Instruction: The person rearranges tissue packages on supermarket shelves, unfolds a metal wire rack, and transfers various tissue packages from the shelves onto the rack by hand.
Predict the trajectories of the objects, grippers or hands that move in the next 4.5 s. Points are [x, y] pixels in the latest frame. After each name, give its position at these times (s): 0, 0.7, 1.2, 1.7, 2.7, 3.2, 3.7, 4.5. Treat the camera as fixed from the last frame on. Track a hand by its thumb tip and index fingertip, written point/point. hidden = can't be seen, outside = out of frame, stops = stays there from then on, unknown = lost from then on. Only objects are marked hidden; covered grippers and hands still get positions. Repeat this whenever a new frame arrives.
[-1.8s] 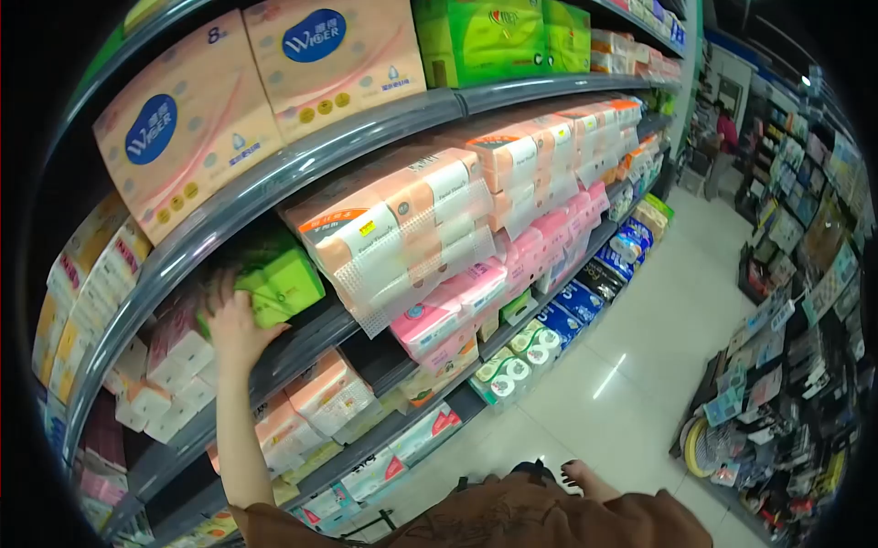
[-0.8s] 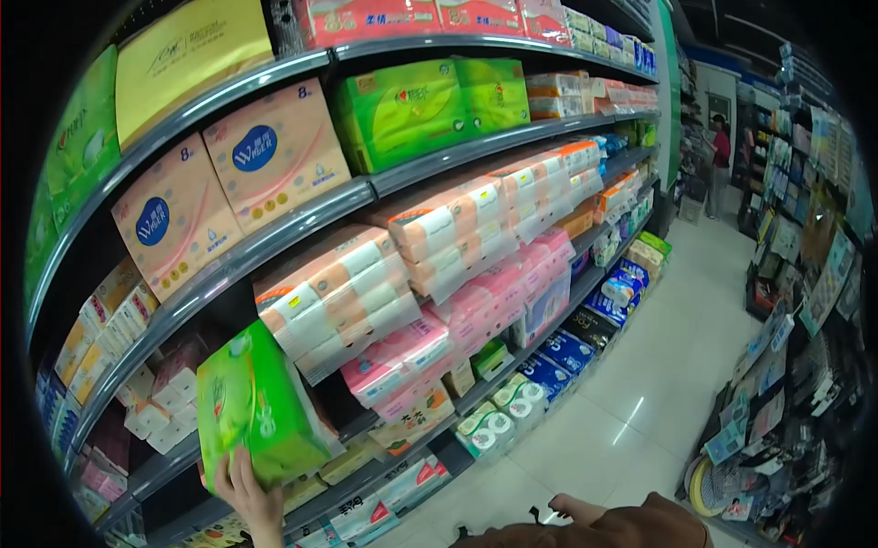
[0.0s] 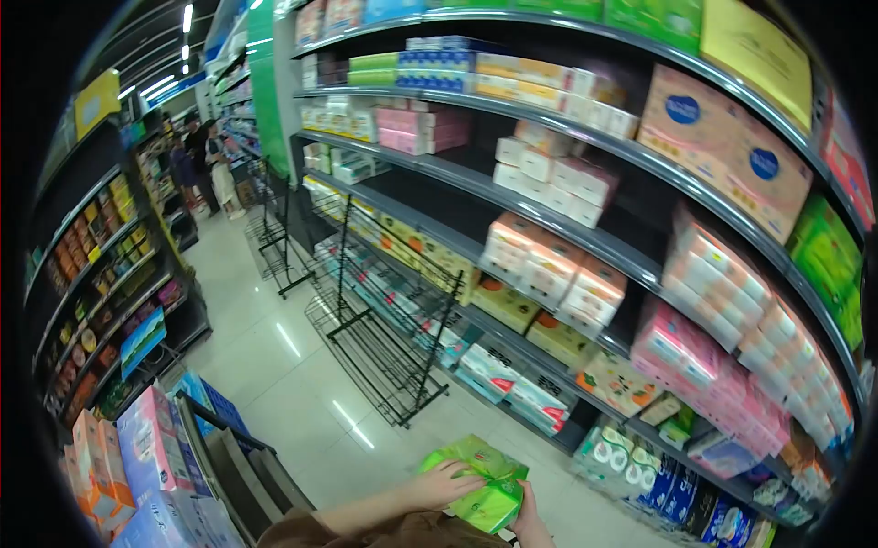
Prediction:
green tissue multipack: [476, 482] [336, 327] [272, 255] [257, 213] [328, 76] stops
left hand: [458, 495]/[485, 481] [266, 339]/[263, 319] [230, 268]/[239, 272] [225, 220]/[238, 226] [282, 153]/[289, 144] [289, 183]/[296, 182] [271, 241]/[273, 243] [272, 282]/[278, 286]
right hand: [523, 479]/[500, 478] [356, 323]/[347, 321] [283, 250]/[292, 249] [252, 207]/[269, 205] [316, 77]/[319, 65] [318, 80]/[321, 72] [278, 257]/[284, 257] [238, 351]/[241, 355]

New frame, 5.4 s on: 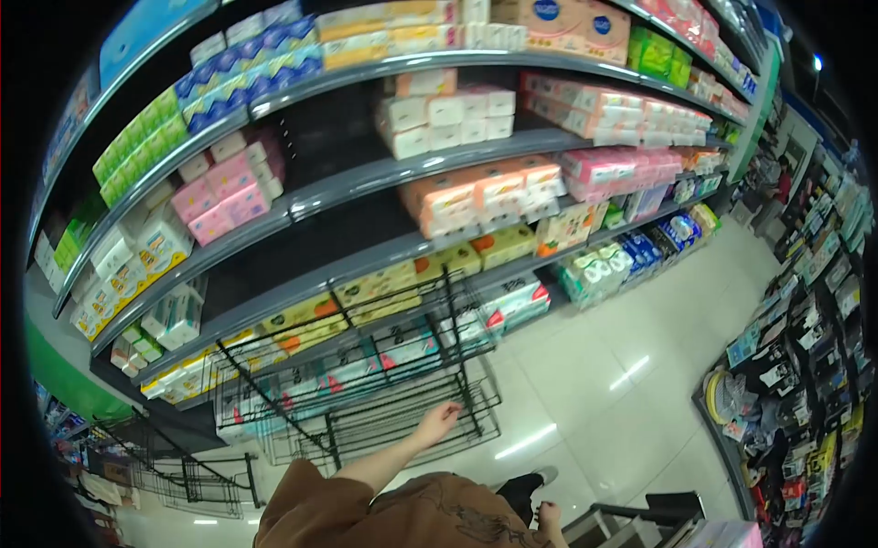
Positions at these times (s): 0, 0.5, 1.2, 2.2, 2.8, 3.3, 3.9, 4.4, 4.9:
black wire rack: [357, 377] [449, 366] [553, 313] [642, 269] [650, 228] stops
orange tissue multipack: hidden [685, 156] [685, 156] [685, 156] [685, 156] [689, 158] [694, 160] [695, 167] [701, 188]
left hand: [456, 415]/[458, 409] [494, 319]/[475, 306] [513, 311]/[500, 330] [594, 299]/[584, 317] unknown
right hand: [543, 502]/[540, 501] [630, 453]/[625, 454] [692, 411]/[688, 414] [691, 323]/[687, 327] unknown

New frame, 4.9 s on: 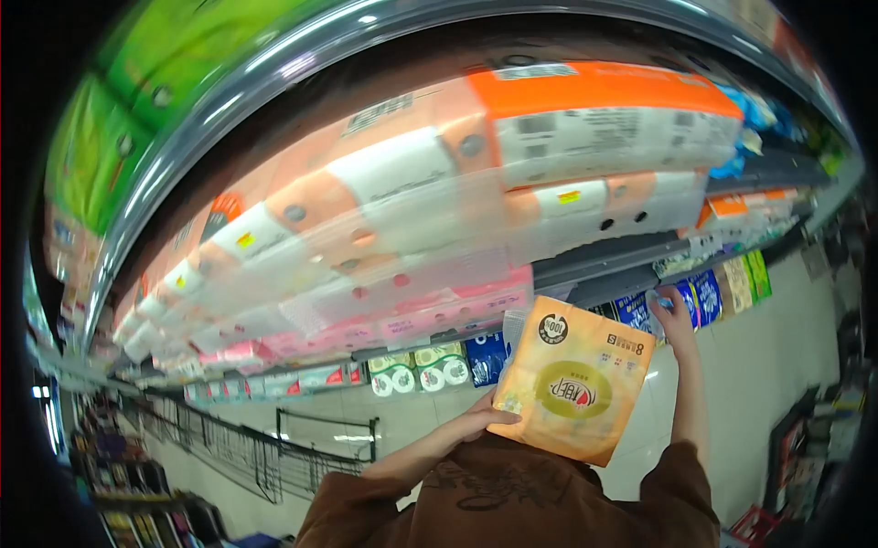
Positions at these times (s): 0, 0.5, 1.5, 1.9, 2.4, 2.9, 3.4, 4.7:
orange tissue multipack: [572, 381] [487, 408] outside outside [207, 534] [209, 524] [169, 503] [145, 414]
small blue and white tissue pack: [660, 308] [559, 396] [394, 490] [337, 511] [267, 497] [220, 481] [188, 467] [130, 415]
left hand: [517, 420]/[525, 388] [476, 464]/[474, 436] outside outside outside/[223, 547] [213, 538]/[219, 532] [175, 516]/[179, 512] [142, 431]/[148, 434]
right hand: [650, 306]/[653, 295] [552, 218]/[551, 193] [393, 509]/[395, 476] [338, 525]/[343, 493] [283, 515]/[291, 489] [243, 516]/[254, 500] [185, 471]/[191, 462] [130, 421]/[133, 412]

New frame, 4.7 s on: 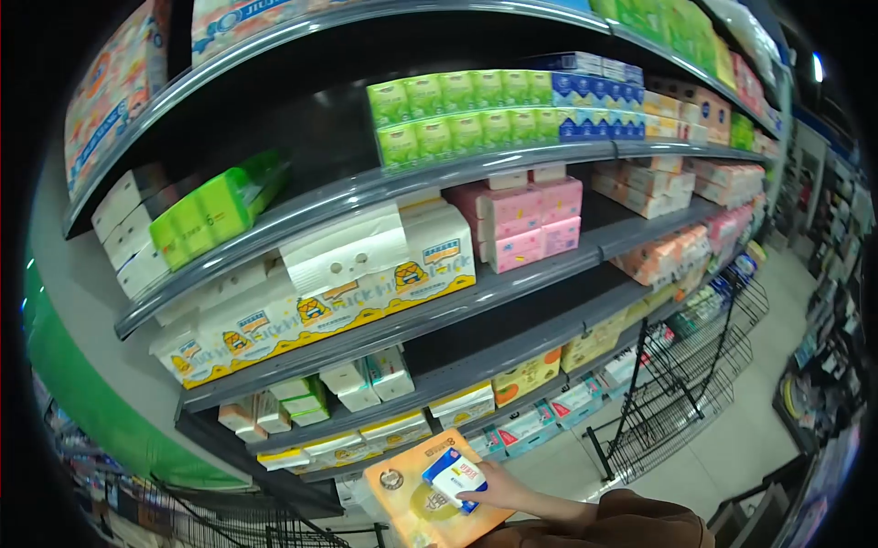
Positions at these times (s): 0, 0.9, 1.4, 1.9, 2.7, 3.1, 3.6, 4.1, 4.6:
green tissue multipack: [213, 212] [213, 212] [213, 212] [213, 212] [198, 222] [192, 227] [182, 234] stops
orange tissue multipack: [432, 493] [397, 514] [369, 518] [363, 505] [330, 499] [329, 489] [327, 494] [330, 509] [335, 496]
small blue and white tissue pack: [454, 481] [371, 525] [343, 539] [351, 543] [310, 530] [306, 522] [306, 526] [312, 544] [321, 530]
left hand: [423, 547]/outside outside/[366, 544] outside outside/[340, 538] [299, 541]/[296, 525] [294, 533]/[292, 518] [293, 535]/[291, 521] [304, 545]/[298, 528] outside/[294, 535]
right hand: [461, 498]/[470, 463] [392, 539]/[378, 516] [353, 546]/[348, 520] [318, 516]/[315, 496] [204, 182]/[217, 180] [202, 186]/[213, 187] [191, 193]/[204, 192] [259, 492]/[242, 461] outside/[329, 507]

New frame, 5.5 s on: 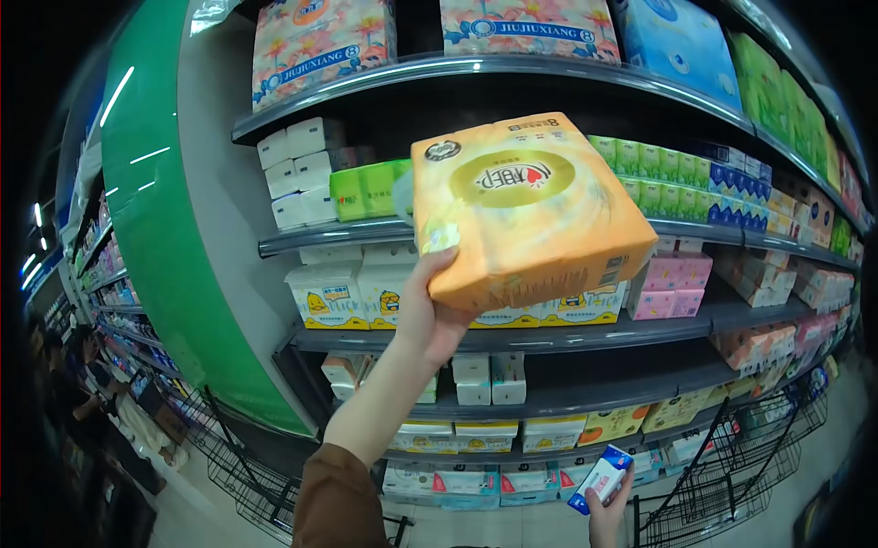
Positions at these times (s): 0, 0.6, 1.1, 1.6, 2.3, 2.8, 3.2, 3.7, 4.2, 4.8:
orange tissue multipack: [528, 208] [544, 201] [518, 142] [519, 180] stops
small blue and white tissue pack: [601, 479] [604, 393] [518, 174] [483, 464] [522, 526] outside outside [749, 511] [771, 452] [786, 443]
left hand: [447, 249]/[466, 237] [443, 178]/[486, 191] [409, 230]/[449, 236] [449, 489]/[461, 490] [514, 513]/[517, 517] outside outside [739, 523]/[743, 509] [767, 467]/[759, 445] [784, 451]/[772, 448]
right hand: [586, 493]/[632, 464] [592, 427]/[634, 361] [504, 191]/[548, 134] [478, 471]/[495, 444] outside/[544, 523] outside outside [732, 535]/[758, 517] [763, 478]/[781, 456] [796, 460]/[797, 437]

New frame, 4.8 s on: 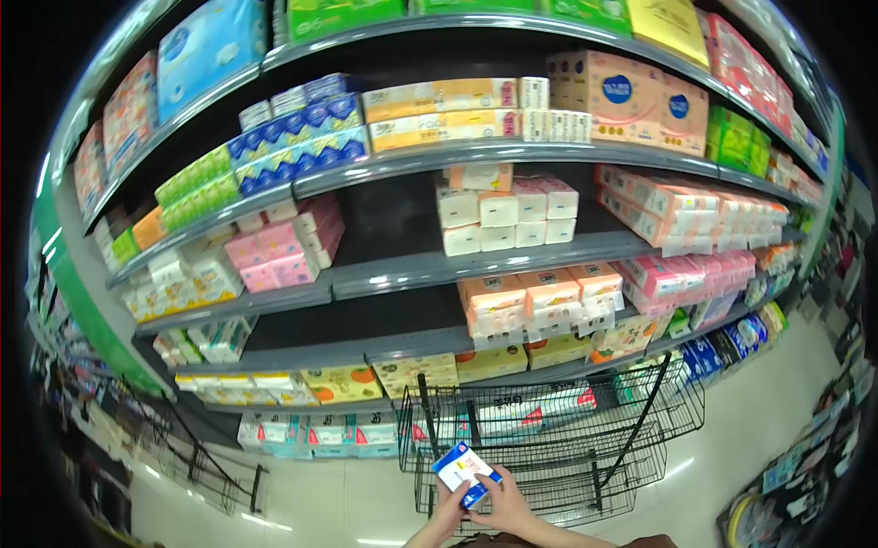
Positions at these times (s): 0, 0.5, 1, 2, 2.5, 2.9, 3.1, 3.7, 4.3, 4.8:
small blue and white tissue pack: [465, 474] [443, 520] [435, 515] [454, 480] hidden hidden hidden hidden hidden [455, 466]
long peach pocket-tissue pack: [582, 127] [582, 127] [582, 127] [578, 65] [461, 60] [423, 64] [435, 64] [429, 69] [438, 69] [438, 69]
long peach pocket-tissue pack: [535, 93] [535, 93] [535, 93] [535, 93] [535, 93] [535, 93] [535, 93] [535, 93] [556, 82] [520, 78]
left hand: [466, 484]/[454, 470] [440, 531]/[435, 517] [439, 526]/[426, 517] [463, 488]/[444, 485] unknown
right hand: [470, 514]/[479, 476] [539, 364]/[553, 331] [581, 123]/[589, 114] [589, 63]/[598, 69] [472, 67]/[462, 55] [470, 62]/[454, 39] [482, 57]/[483, 38] [494, 63]/[491, 49] [574, 76]/[588, 61] [572, 100]/[583, 83]

